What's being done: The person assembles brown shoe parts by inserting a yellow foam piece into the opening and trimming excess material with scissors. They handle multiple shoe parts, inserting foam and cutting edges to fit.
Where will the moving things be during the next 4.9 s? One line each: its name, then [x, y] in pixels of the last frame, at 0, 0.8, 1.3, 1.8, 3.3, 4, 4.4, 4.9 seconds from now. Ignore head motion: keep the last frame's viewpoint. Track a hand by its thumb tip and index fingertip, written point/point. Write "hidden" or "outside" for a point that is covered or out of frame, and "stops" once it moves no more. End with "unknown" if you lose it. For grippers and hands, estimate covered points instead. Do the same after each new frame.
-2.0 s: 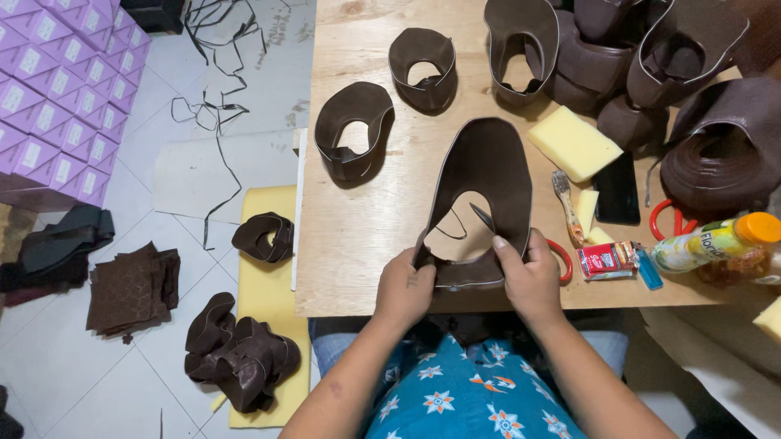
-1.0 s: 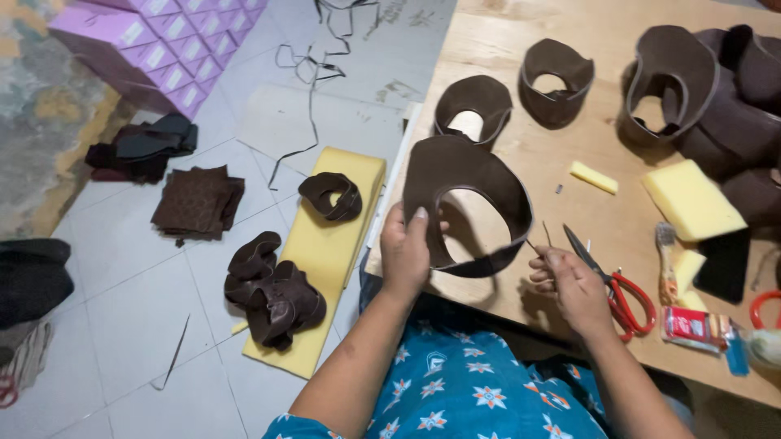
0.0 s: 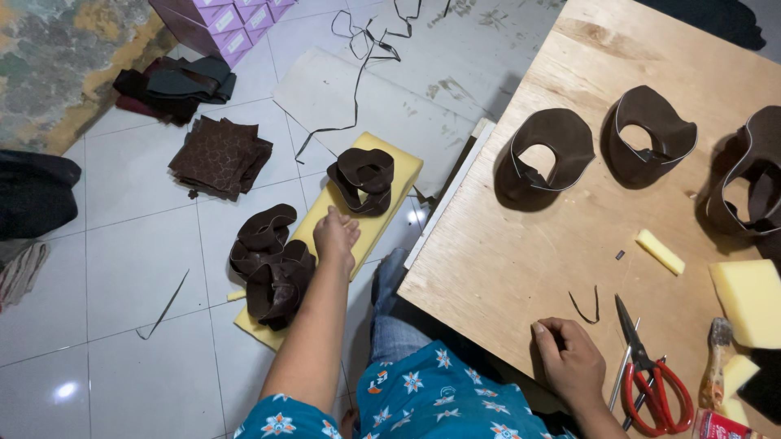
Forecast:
brown shoe upper: [747, 177] [747, 177] [747, 177] [760, 172] [518, 280] [519, 295] [529, 256] [619, 246]
left hand: [329, 202]/[344, 210] [534, 238]/[537, 226] [549, 255]/[547, 248] [549, 255]/[545, 248] [535, 359]/[530, 345] [619, 383]/[592, 392] [609, 344]/[594, 313] [573, 316]/[572, 272]
right hand: [539, 328]/[544, 326] [538, 317]/[534, 319] [599, 252]/[595, 247] [727, 222]/[733, 221] [603, 330]/[596, 327] [634, 319]/[628, 314] [630, 326]/[626, 320] [595, 336]/[606, 328]

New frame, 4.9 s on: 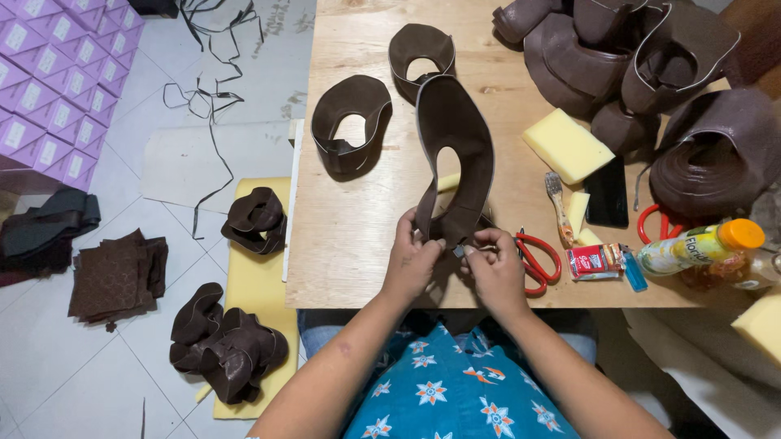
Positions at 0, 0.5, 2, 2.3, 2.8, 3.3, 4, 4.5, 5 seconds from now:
brown shoe upper: [453, 165] [453, 153] [429, 146] [425, 146] [425, 149] [366, 171] [372, 219] [389, 270] [380, 271]
red-handled scissors: [517, 248] [506, 244] [467, 272] [465, 272] [463, 273] [524, 236] stops
left hand: [439, 242]/[425, 207] [421, 237]/[417, 193] [410, 225]/[399, 186] [407, 223]/[398, 187] [405, 226]/[396, 190] [409, 233]/[397, 215] [434, 235]/[423, 222] [446, 235]/[435, 234] [441, 238]/[434, 251]
right hand: [468, 247]/[474, 235] [509, 258]/[518, 240] [472, 285]/[470, 295] [470, 285]/[474, 299] [469, 287]/[474, 301] [524, 262]/[545, 257] [490, 244]/[504, 232] [458, 230]/[458, 227] [465, 233]/[463, 236]

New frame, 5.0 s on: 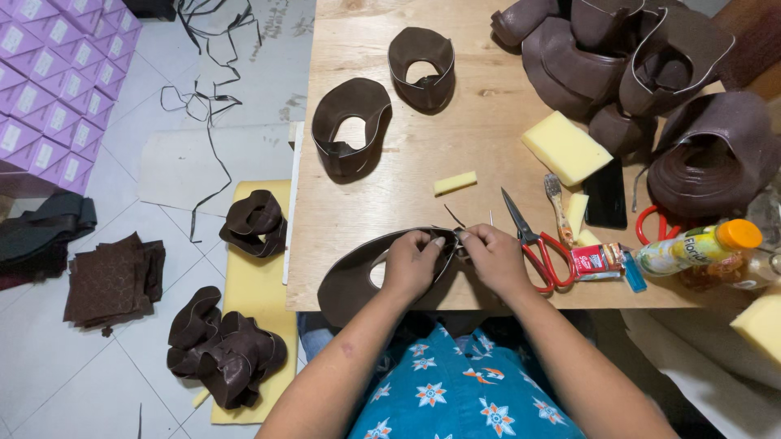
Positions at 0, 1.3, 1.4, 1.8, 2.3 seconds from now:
brown shoe upper: [381, 273] [401, 261] [404, 256] [408, 248] [411, 247]
small yellow foam strip: [455, 183] [429, 206] [429, 227] [433, 230] [436, 226]
left hand: [441, 240]/[434, 253] [427, 250]/[416, 220] [433, 245]/[427, 216] [438, 243]/[435, 215] [454, 234]/[443, 218]
right hand: [465, 235]/[463, 238] [458, 206]/[454, 197] [457, 232]/[456, 220] [465, 229]/[470, 221] [466, 224]/[472, 219]

